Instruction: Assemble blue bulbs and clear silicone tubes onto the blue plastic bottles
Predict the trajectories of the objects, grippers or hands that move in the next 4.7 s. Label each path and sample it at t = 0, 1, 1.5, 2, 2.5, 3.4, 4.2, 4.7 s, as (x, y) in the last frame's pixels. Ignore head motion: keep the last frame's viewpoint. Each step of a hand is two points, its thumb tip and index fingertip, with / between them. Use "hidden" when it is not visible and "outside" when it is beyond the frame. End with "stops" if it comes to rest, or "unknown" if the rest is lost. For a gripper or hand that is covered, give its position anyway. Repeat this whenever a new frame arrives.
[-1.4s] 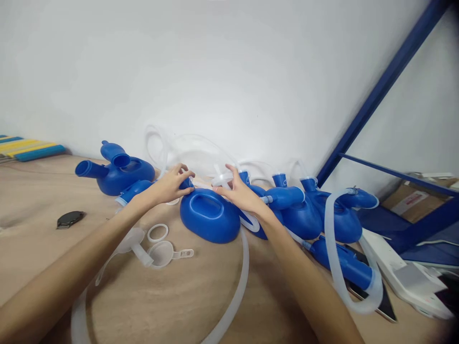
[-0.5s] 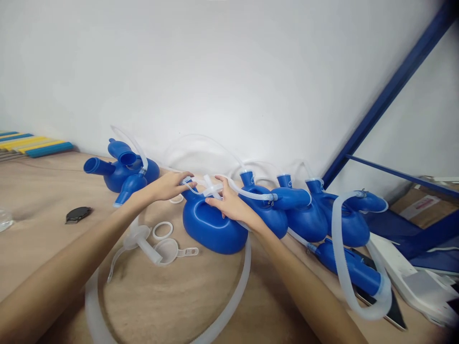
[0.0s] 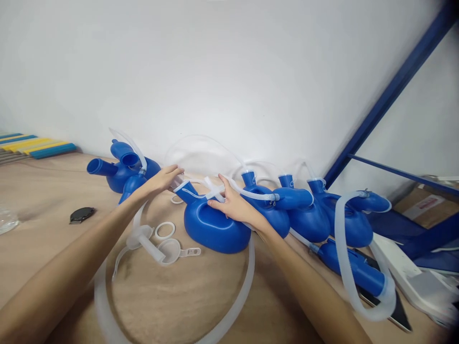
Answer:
clear silicone tube with cap: (186, 138) (187, 137) (179, 140) (189, 123) (202, 138) (200, 137) (207, 146) (206, 139)
left hand: (186, 168)/(185, 173) (162, 163)/(193, 153) (186, 177)/(178, 176) (172, 159)/(174, 163) (190, 176)/(193, 177) (193, 176)/(176, 158) (201, 191)/(196, 188) (197, 190)/(197, 167)
right hand: (208, 201)/(220, 174) (184, 171)/(185, 173) (175, 157)/(184, 139) (205, 213)/(205, 192) (214, 205)/(208, 193) (198, 191)/(202, 192) (199, 195)/(204, 199) (200, 192)/(201, 188)

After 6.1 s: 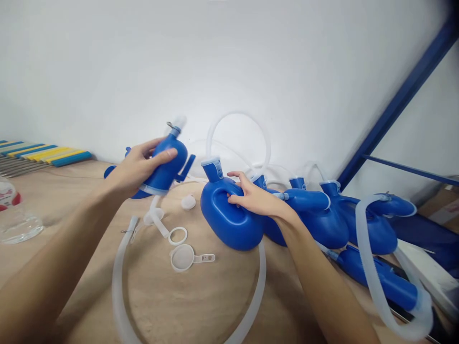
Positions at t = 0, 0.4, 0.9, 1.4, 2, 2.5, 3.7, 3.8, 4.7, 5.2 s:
blue plastic bottle: (231, 212) (230, 214) (224, 213) (228, 218) (234, 210) (229, 209) (210, 190) stops
blue plastic bottle: (133, 186) (133, 186) (133, 186) (133, 186) (133, 186) (140, 178) (241, 260) (238, 256) (233, 255) (234, 256)
blue bulb with handle: (165, 164) (193, 194) (196, 193) (206, 185) (229, 179) (228, 177) (220, 178) stops
blue bulb with handle: (138, 160) (138, 160) (138, 160) (138, 160) (138, 158) (137, 156) (233, 208) (226, 205) (219, 207) (217, 210)
clear silicone tube with cap: (240, 113) (240, 110) (229, 93) (233, 114) (240, 132) (206, 148) stops
white plastic ring: (178, 236) (178, 236) (178, 236) (178, 236) (178, 236) (178, 236) (178, 236) (178, 236) (188, 214) (194, 199)
left hand: (179, 149)/(177, 142) (210, 194)/(206, 162) (215, 189)/(207, 164) (220, 189)/(217, 170) (169, 140)/(164, 137) (134, 164)/(122, 165) (221, 203)/(215, 202) (218, 201)/(213, 200) unknown
right hand: (228, 198)/(226, 175) (219, 192)/(224, 175) (213, 220)/(211, 175) (214, 208)/(216, 181) (224, 190)/(234, 172) (225, 189)/(251, 164) (227, 236)/(241, 175) (223, 229)/(238, 174) (214, 236)/(227, 187) (214, 227)/(223, 188)

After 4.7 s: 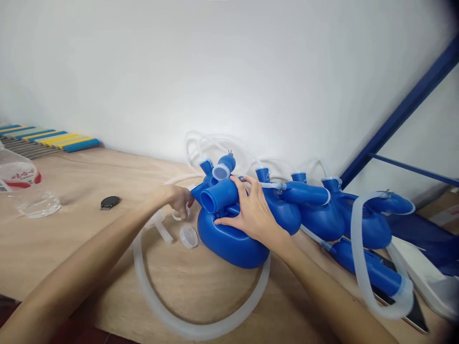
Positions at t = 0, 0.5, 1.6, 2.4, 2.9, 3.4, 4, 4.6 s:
blue plastic bottle: (232, 237) (234, 238) (231, 234) (244, 238) (242, 237) stops
blue bulb with handle: (221, 195) (219, 197) (227, 202) (252, 187) (252, 188) (237, 197) (249, 191) (252, 196)
white plastic ring: (192, 199) (198, 187) hidden (207, 194) stops
white plastic ring: hidden hidden hidden (194, 193) (194, 193) (200, 186) (216, 168) (229, 186)
right hand: (215, 221)/(230, 177) (216, 212)/(225, 177) (223, 219)/(226, 184) (255, 201)/(250, 173) (254, 201)/(248, 174) (233, 214)/(239, 181) (248, 190)/(247, 184) (249, 197)/(246, 187)

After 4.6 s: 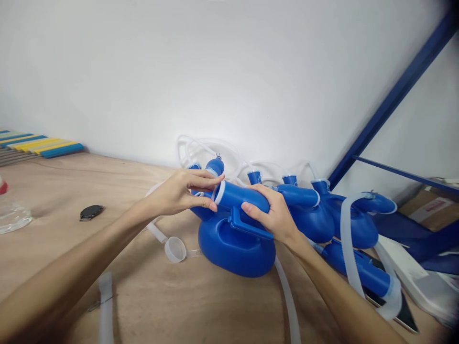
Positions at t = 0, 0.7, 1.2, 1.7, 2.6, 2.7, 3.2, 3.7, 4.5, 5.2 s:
blue bulb with handle: (242, 202) (241, 208) (230, 191) (228, 194) (241, 199) (240, 197) (236, 211) (235, 213) (198, 176) (225, 191)
white plastic ring: (219, 192) (217, 201) (217, 181) (213, 184) (221, 188) (223, 185) hidden hidden hidden hidden
translucent cap with strap: (176, 197) (176, 197) (176, 197) (176, 198) (203, 182) (211, 182) (211, 196) (205, 199) (183, 167) (204, 183)
left hand: (219, 209)/(230, 181) (213, 213)/(232, 184) (167, 209)/(174, 191) (173, 209)/(170, 204) (214, 182)/(220, 178) (222, 194)/(227, 177) (217, 196)/(237, 176) (212, 194)/(235, 177) (191, 153)/(197, 163) (220, 183)/(222, 183)
right hand: (240, 203)/(238, 192) (239, 194)/(238, 208) (230, 199)/(235, 183) (225, 205)/(235, 182) (244, 200)/(238, 185) (244, 199)/(240, 183) (233, 205)/(226, 197) (232, 191)/(220, 194) (225, 196)/(217, 175) (223, 187)/(232, 187)

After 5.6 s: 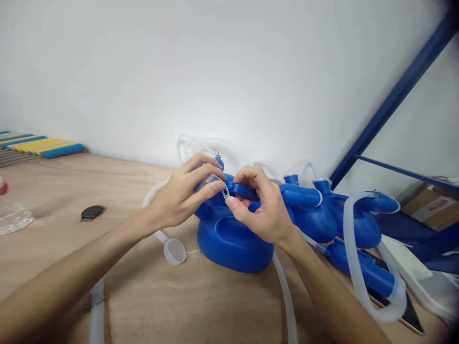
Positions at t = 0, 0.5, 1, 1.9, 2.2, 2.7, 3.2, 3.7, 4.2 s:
blue bulb with handle: (229, 188) (230, 191) (222, 198) (165, 175) (169, 194) (175, 196) stops
clear silicone tube with cap: (287, 298) (287, 298) (287, 298) (287, 298) (287, 298) (287, 298) (328, 326) (315, 317) (305, 309)
left hand: (222, 182)/(225, 182) (225, 185)/(228, 185) (223, 191)/(238, 189) (164, 154)/(170, 155) (172, 180)/(171, 183) (150, 203)/(151, 196) (138, 189)/(139, 180) (185, 160)/(192, 164) (192, 179)/(196, 182)
right hand: (225, 198)/(235, 186) (231, 195)/(239, 194) (235, 198)/(245, 195) (219, 224)/(218, 203) (225, 221)/(222, 208) (225, 220)/(221, 208) stops

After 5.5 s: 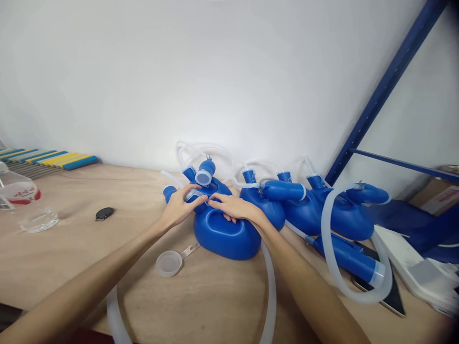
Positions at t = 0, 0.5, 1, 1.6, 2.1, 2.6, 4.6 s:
blue plastic bottle: (227, 231) (227, 232) (226, 231) (226, 231) (226, 230) (230, 194) (193, 216)
blue bulb with handle: (171, 195) (171, 195) (171, 195) (171, 195) (171, 195) (173, 198) (148, 191)
clear silicone tube with cap: (272, 290) (273, 290) (274, 289) (274, 289) (270, 286) (261, 280) (228, 286)
translucent cap with strap: hidden hidden hidden hidden hidden (168, 190) (144, 183)
left hand: (207, 195)/(203, 189) (203, 194)/(202, 187) (207, 193)/(203, 186) (203, 195)/(200, 188) (191, 191)/(186, 175) (182, 206)/(178, 192) (159, 189)/(153, 187)
right hand: (207, 199)/(209, 204) (205, 202)/(206, 202) (204, 203)/(206, 204) (203, 204)/(205, 206) (205, 202)/(206, 200) (229, 171)/(229, 160) (181, 197)/(182, 189)

